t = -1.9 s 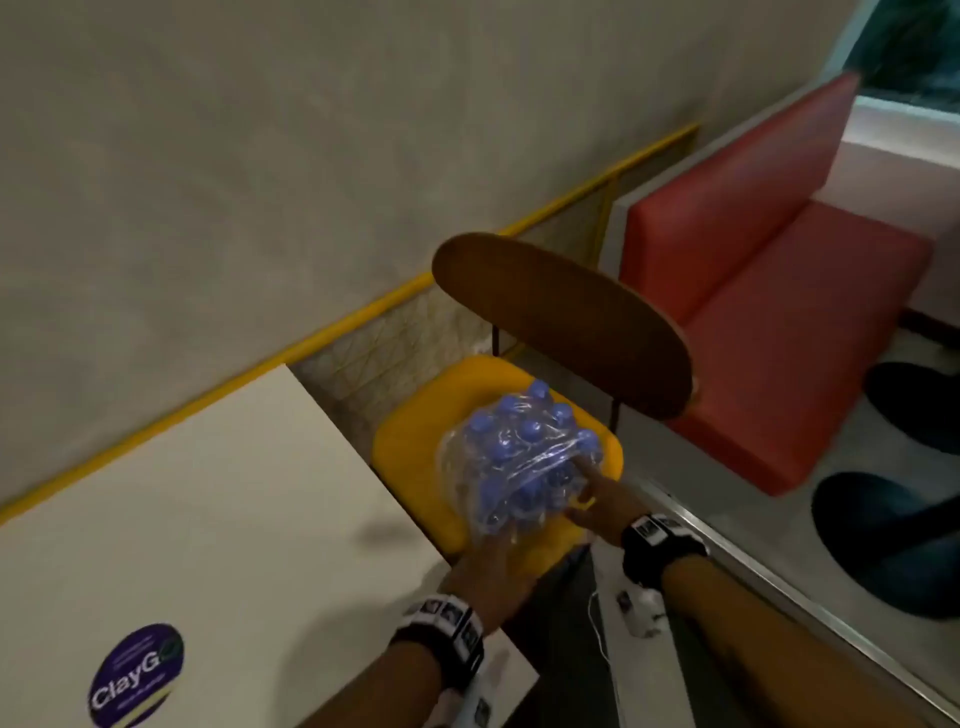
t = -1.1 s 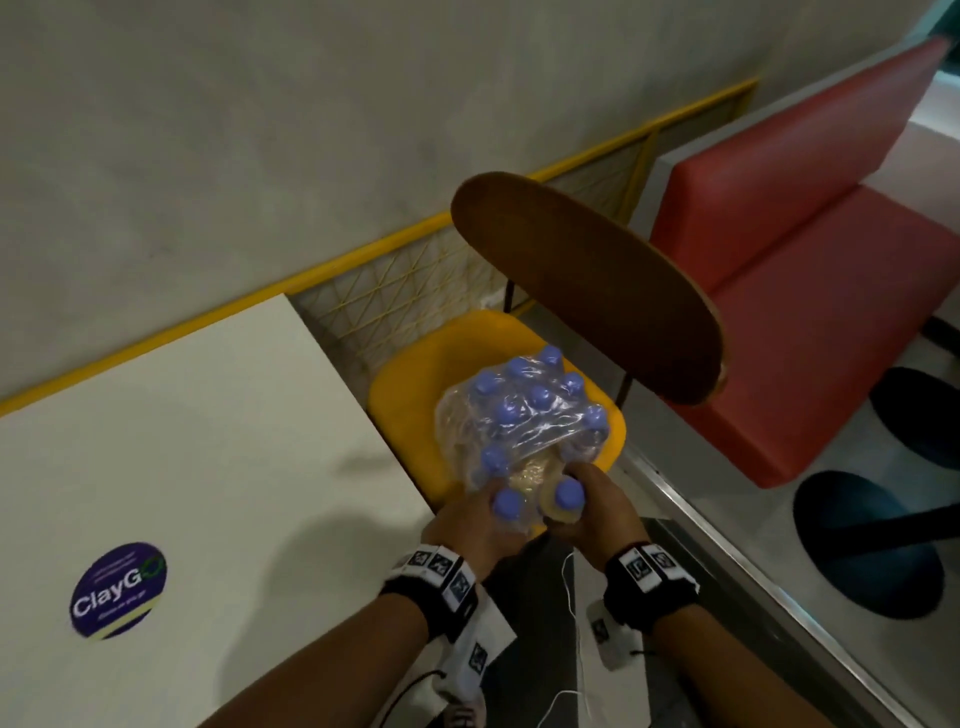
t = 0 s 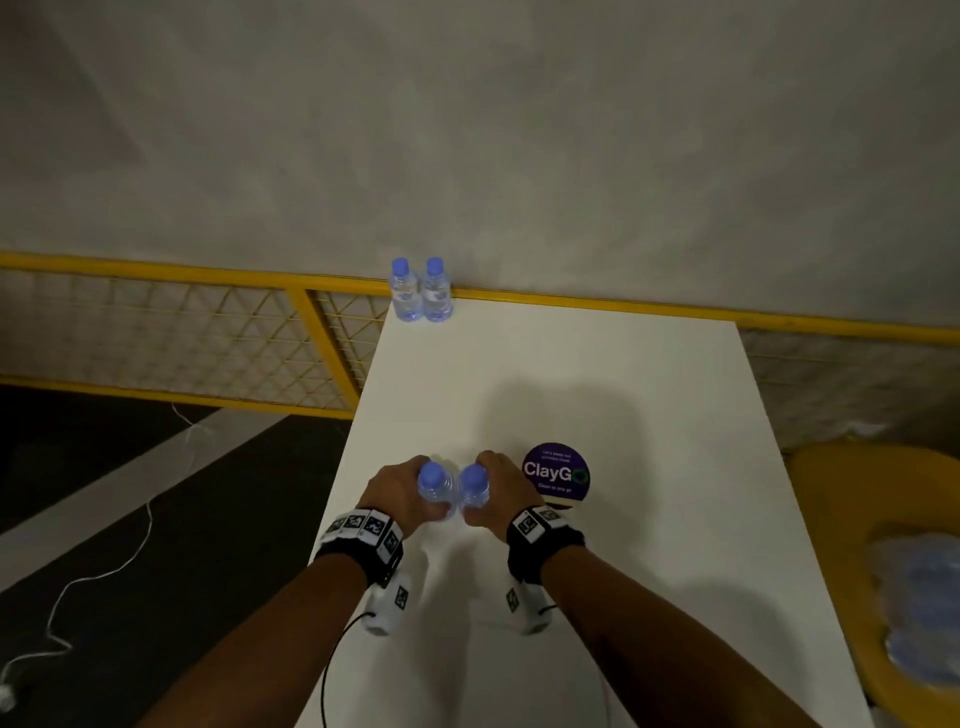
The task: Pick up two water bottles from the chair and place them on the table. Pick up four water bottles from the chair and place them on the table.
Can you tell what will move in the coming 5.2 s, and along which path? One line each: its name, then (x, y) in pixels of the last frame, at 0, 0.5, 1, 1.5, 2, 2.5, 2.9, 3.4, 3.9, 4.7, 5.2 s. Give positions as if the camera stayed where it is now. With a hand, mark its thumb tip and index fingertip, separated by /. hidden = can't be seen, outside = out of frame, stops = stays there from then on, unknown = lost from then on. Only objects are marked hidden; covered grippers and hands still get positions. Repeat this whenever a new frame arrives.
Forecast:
small water bottle with blue cap: hidden hidden hidden hidden hidden outside (904, 702) (506, 606) (423, 535) (425, 525) (425, 525)
small water bottle with blue cap: hidden hidden hidden hidden outside outside outside (579, 615) (470, 537) stops
left hand: (457, 511)/(438, 490) (449, 511)/(438, 474) (645, 608)/(625, 584) outside outside outside outside/(886, 696) (534, 638)/(519, 594) (457, 548)/(442, 539) (455, 591)/(418, 585) outside/(807, 706)
right hand: (462, 516)/(476, 481) (458, 513)/(474, 477) (663, 598)/(674, 578) outside outside outside outside (571, 655)/(582, 609) (458, 566)/(472, 542) (474, 586)/(506, 525) (874, 721)/(886, 717)

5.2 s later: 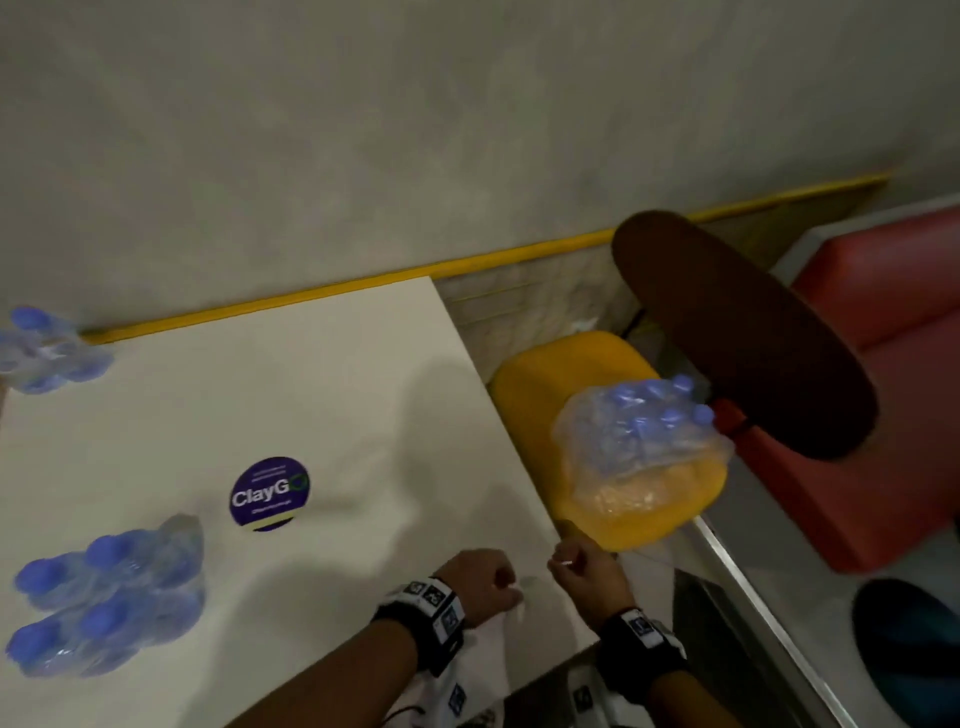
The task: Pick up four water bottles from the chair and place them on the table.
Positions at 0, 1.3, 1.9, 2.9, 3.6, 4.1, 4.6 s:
small water bottle with blue cap: hidden (595, 515) (155, 550) (132, 554) stops
small water bottle with blue cap: hidden (654, 522) (236, 622) (151, 611) (177, 604) hidden hidden
left hand: (523, 597)/(509, 585) (591, 549)/(576, 519) (197, 563)/(181, 549) (182, 556)/(185, 537) (407, 538)/(405, 532) (666, 516)/(642, 475) (627, 440)/(606, 431)
right hand: (551, 569)/(558, 561) (631, 551)/(649, 509) (252, 648)/(268, 595) (180, 623)/(182, 565) (455, 570)/(465, 541) (680, 474)/(705, 455) (658, 431)/(664, 435)

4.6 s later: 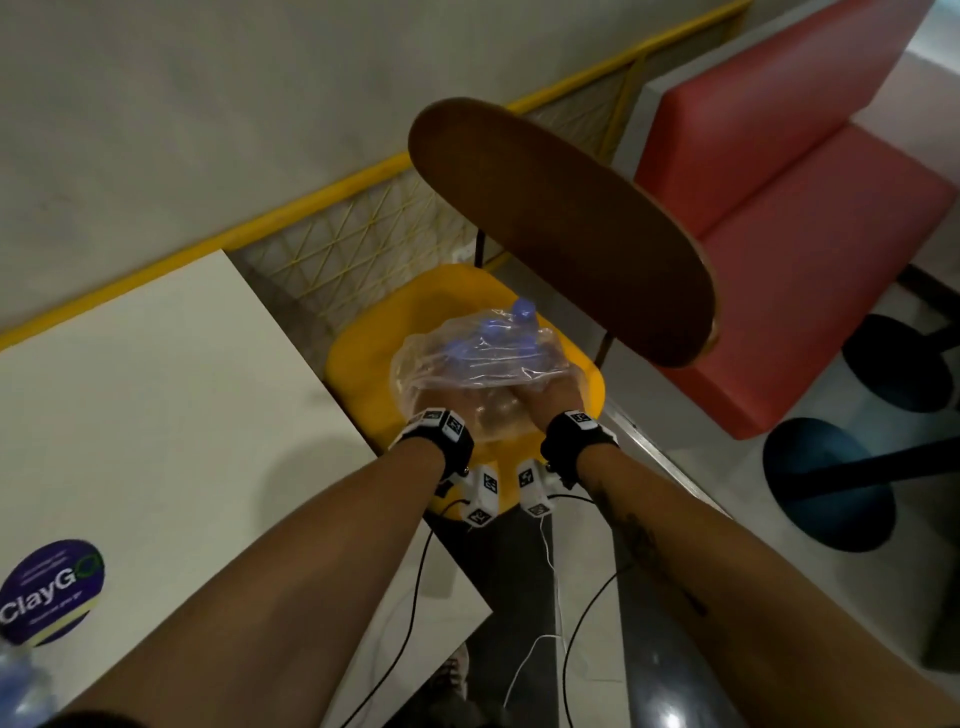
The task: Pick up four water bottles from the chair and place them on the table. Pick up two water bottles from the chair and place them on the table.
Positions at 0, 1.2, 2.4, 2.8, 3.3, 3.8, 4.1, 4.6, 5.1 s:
small water bottle with blue cap: hidden (98, 726) outside hidden hidden hidden hidden hidden hidden
small water bottle with blue cap: hidden hidden hidden hidden (488, 343) (491, 337) (493, 349) (487, 370) (485, 369)
small water bottle with blue cap: hidden hidden hidden hidden (517, 310) (517, 310) (517, 310) (522, 307) (536, 319)
left hand: (475, 395)/(456, 389) outside outside outside/(16, 611) (499, 521)/(495, 469) (516, 356)/(506, 365) (513, 357)/(495, 358) (494, 394)/(499, 389) (497, 387)/(495, 386)
right hand: (504, 377)/(517, 376) outside/(107, 698) outside (175, 674)/(177, 629) (520, 421)/(537, 398) (506, 352)/(531, 324) (514, 359)/(530, 344) (523, 386)/(526, 371) (525, 367)/(522, 366)

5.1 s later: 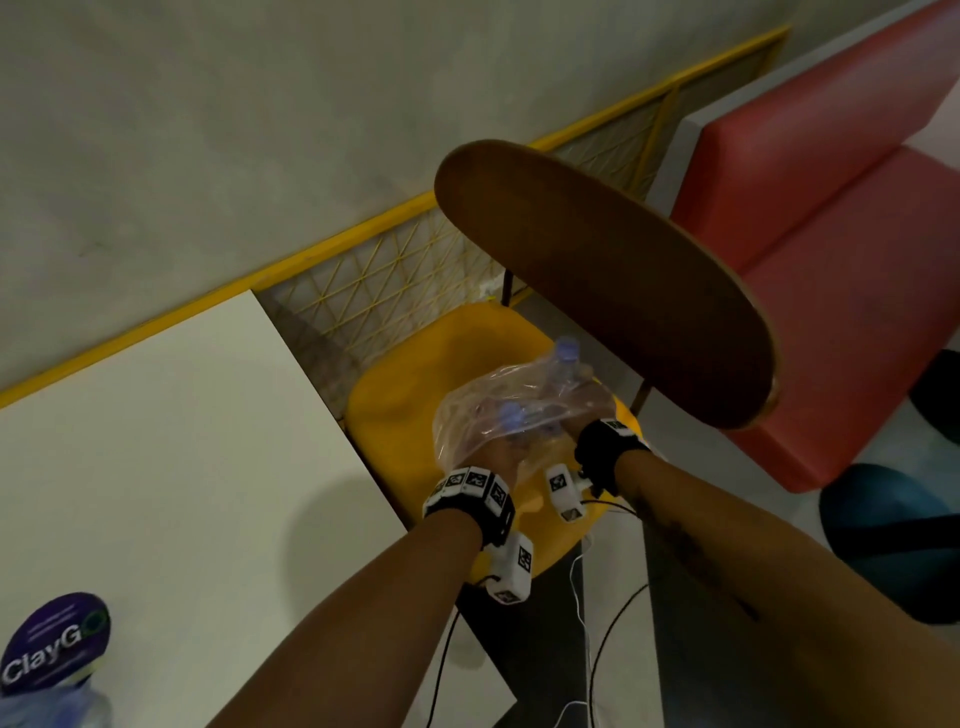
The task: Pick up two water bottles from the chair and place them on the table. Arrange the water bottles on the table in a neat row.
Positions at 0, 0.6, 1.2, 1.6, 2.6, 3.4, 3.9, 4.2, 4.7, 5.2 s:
small water bottle with blue cap: (511, 422) (530, 435) (513, 591) (189, 690) (22, 717) (15, 717) stops
small water bottle with blue cap: (567, 368) (579, 448) (587, 623) outside outside outside outside stops
left hand: (524, 441)/(522, 438) (546, 455)/(536, 467) (542, 628)/(509, 597) outside/(203, 658) outside/(10, 700) outside/(12, 680) outside outside outside outside
right hand: (555, 419)/(552, 418) (566, 478)/(572, 480) (568, 669)/(575, 605) outside/(297, 713) outside outside outside outside outside outside

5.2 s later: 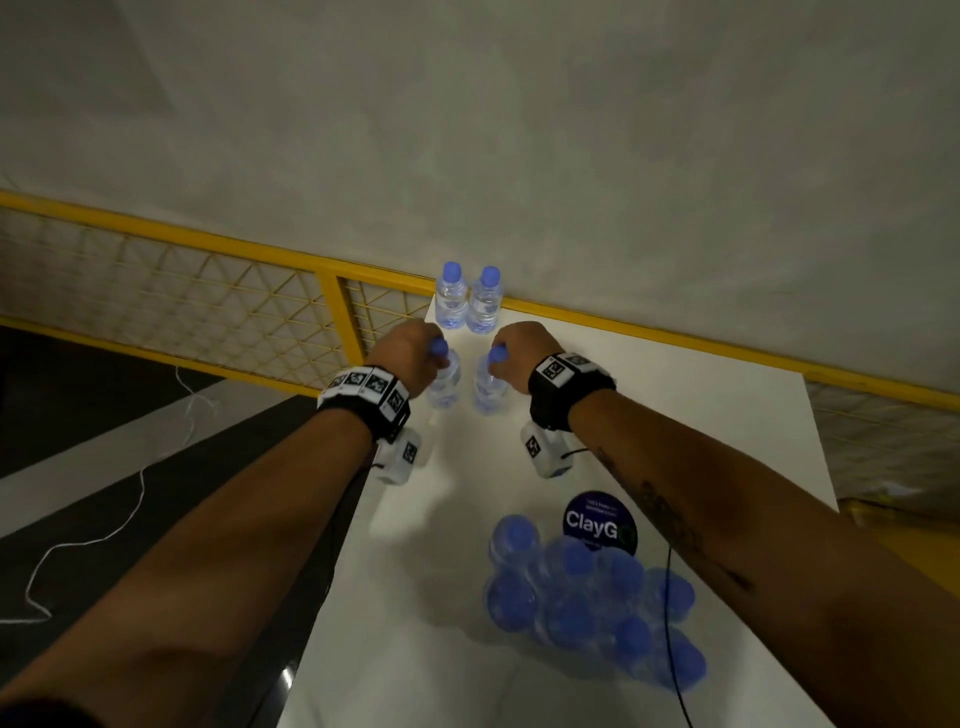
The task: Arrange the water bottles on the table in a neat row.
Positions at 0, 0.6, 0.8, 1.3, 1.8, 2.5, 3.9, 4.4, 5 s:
small water bottle with blue cap: (490, 381) (473, 335) (475, 333) stops
small water bottle with blue cap: (514, 543) (514, 543) (514, 543) (514, 543) (514, 543) (520, 526) (520, 294) stops
small water bottle with blue cap: (442, 375) (444, 330) (448, 327) (449, 323) (444, 317) stops
small water bottle with blue cap: (511, 600) (511, 600) (511, 600) (511, 600) (511, 600) (509, 597) (519, 335) stops
left hand: (444, 360)/(436, 353) (446, 309)/(443, 303) (451, 306)/(446, 299) (452, 303)/(450, 285) (507, 483)/(504, 467) (510, 531)/(512, 507) (513, 287)/(515, 285) (521, 284)/(526, 260) (582, 562)/(587, 538)
right hand: (493, 364)/(498, 356) (473, 315)/(482, 308) (477, 305)/(481, 313) (477, 312)/(482, 302) (520, 508)/(517, 499) (528, 610)/(520, 605) (522, 324)/(525, 326) (522, 335)/(534, 312) (592, 615)/(583, 603)

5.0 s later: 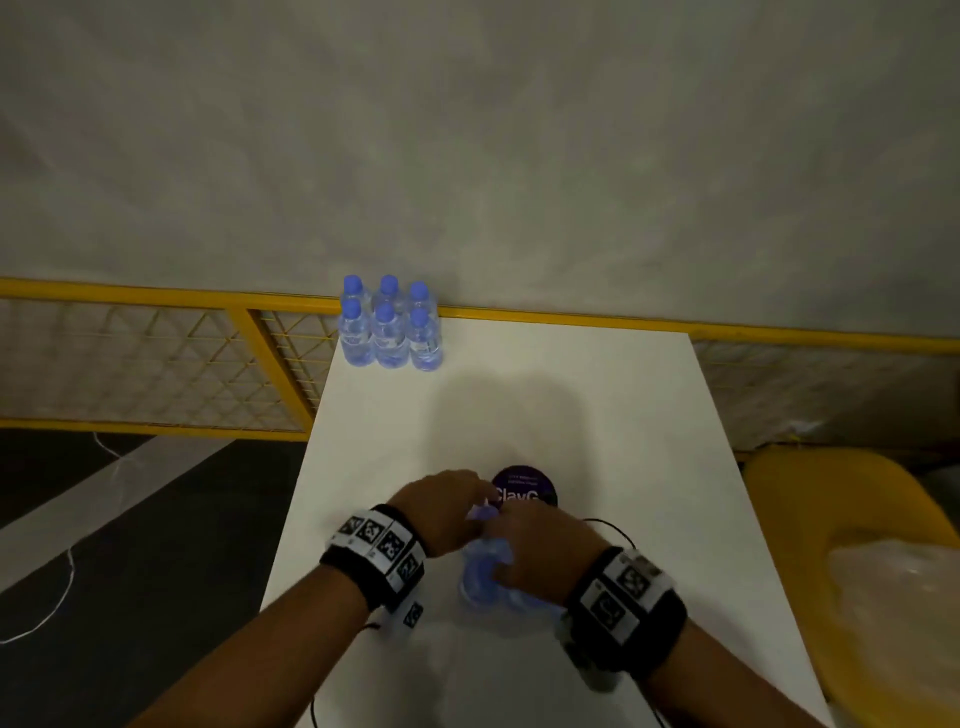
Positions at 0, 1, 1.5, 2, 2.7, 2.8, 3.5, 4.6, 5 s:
small water bottle with blue cap: (485, 518) (486, 367) (458, 306) (456, 300) (457, 300) (457, 300) (457, 300) hidden hidden
small water bottle with blue cap: (483, 572) (481, 430) (469, 348) (455, 346) (457, 338) (457, 338) (457, 338) hidden hidden
small water bottle with blue cap: (527, 531) (527, 531) (527, 531) (527, 531) (527, 531) (527, 531) (537, 534) (494, 314) (488, 308)
small water bottle with blue cap: (532, 580) (532, 580) (532, 580) (532, 580) (532, 580) (532, 580) (525, 592) (512, 351) (489, 344)
left hand: (489, 523)/(495, 503) (486, 357)/(483, 352) (452, 298)/(453, 292) (451, 297)/(452, 294) (475, 359)/(483, 352) (489, 409)/(501, 402) (521, 542)/(538, 509) (492, 299)/(490, 294) (482, 309)/(484, 301)
right hand: (491, 562)/(490, 558) (484, 422)/(491, 411) (470, 336)/(478, 331) (454, 330)/(460, 328) (477, 394)/(482, 385) (493, 433)/(499, 431) (543, 598)/(535, 578) (512, 339)/(515, 336) (488, 328)/(493, 322)

